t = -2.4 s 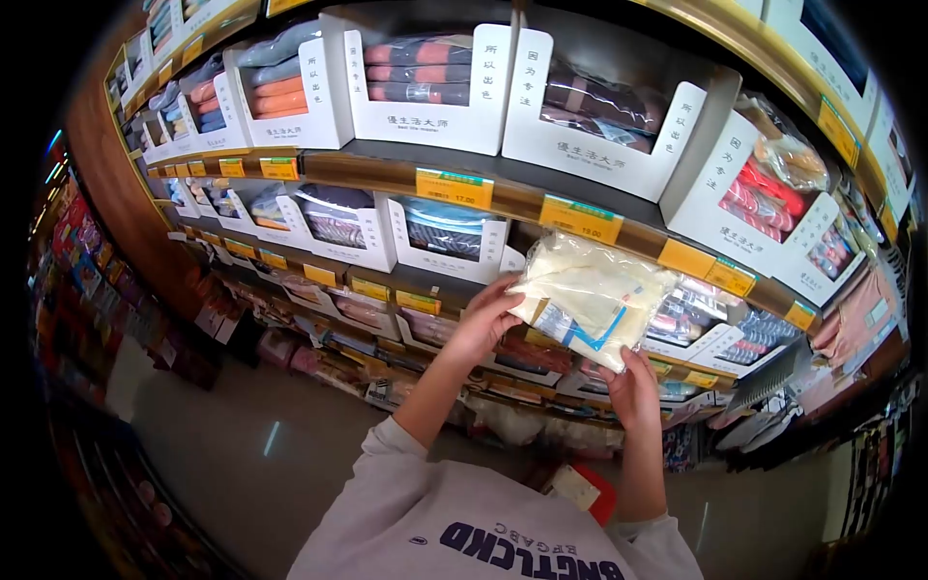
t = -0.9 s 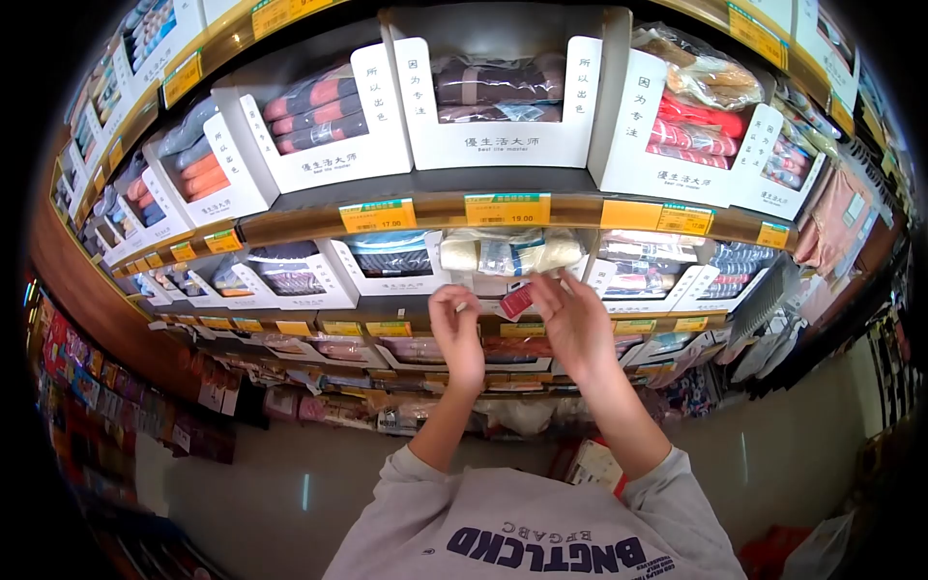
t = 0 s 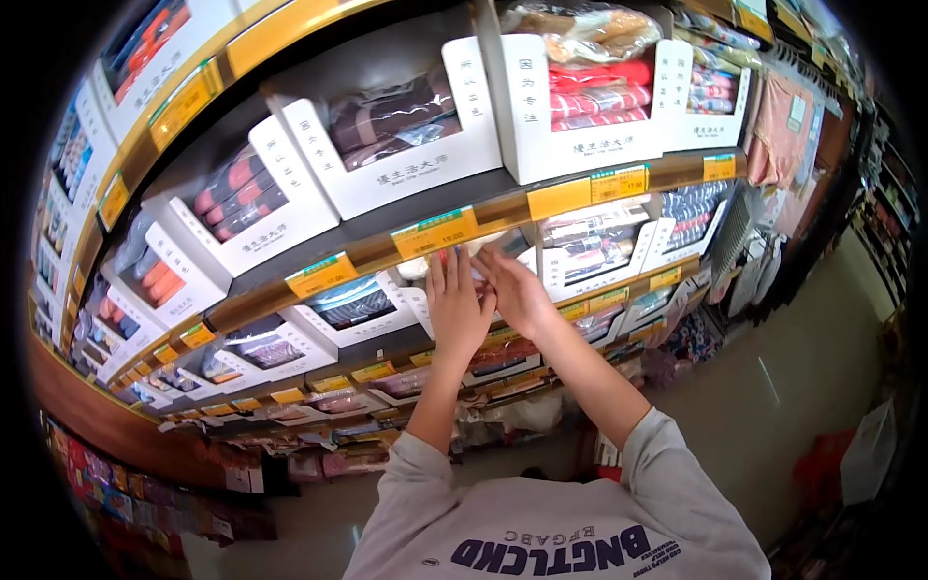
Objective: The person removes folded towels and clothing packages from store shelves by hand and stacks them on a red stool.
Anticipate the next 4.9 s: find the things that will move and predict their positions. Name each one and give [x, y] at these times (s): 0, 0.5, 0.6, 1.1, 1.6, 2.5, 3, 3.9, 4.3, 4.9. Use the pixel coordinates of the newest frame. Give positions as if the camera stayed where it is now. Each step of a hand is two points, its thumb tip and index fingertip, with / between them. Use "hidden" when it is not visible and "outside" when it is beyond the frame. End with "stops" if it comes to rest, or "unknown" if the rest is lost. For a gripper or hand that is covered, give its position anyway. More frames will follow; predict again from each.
cream towel pack with dark stripes: [608, 455] [608, 455] [608, 455] [608, 455] [621, 449] [577, 355] [487, 282] [438, 255] [449, 248] [449, 248]
left hand: [487, 290]/[465, 253] [586, 436]/[591, 413] [585, 453]/[587, 435] [590, 473]/[582, 472] [602, 458]/[592, 456] [535, 417]/[528, 401] [412, 314]/[412, 299] [356, 369]/[365, 346] [389, 367]/[399, 346] [553, 294]/[563, 260]
right hand: [500, 255]/[478, 248] [644, 412]/[630, 416] [662, 429]/[651, 434] [663, 484]/[661, 488] [644, 461]/[645, 462] [641, 385]/[628, 375] [556, 285]/[546, 281] [456, 230]/[439, 229] [457, 265]/[445, 255] [619, 229]/[616, 205]

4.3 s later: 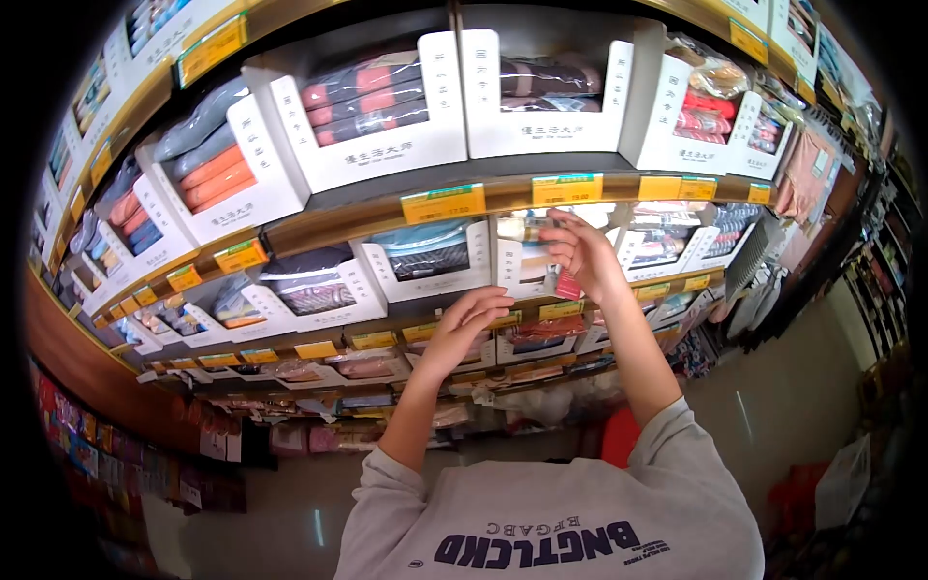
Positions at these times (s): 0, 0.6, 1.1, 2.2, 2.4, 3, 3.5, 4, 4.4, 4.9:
pink and white striped towel pack: [666, 213] [666, 213] [681, 211] [678, 327] [671, 367] [658, 436] [666, 422] [687, 418] stops
left hand: [495, 311]/[505, 292] [656, 261]/[661, 237] [700, 227]/[681, 195] [609, 353]/[619, 344] [644, 385]/[632, 376] [630, 445]/[620, 435] [612, 429]/[603, 420] [687, 259]/[676, 236] [686, 236]/[659, 212] [691, 223]/[671, 198]
right hand: [573, 224]/[555, 216] [696, 223]/[688, 206] [719, 234]/[699, 209] [712, 344]/[699, 330] [702, 378]/[688, 370] [679, 450]/[674, 445] [677, 429]/[671, 432] [713, 271]/[696, 244] [714, 243]/[689, 216] [723, 235]/[708, 203]

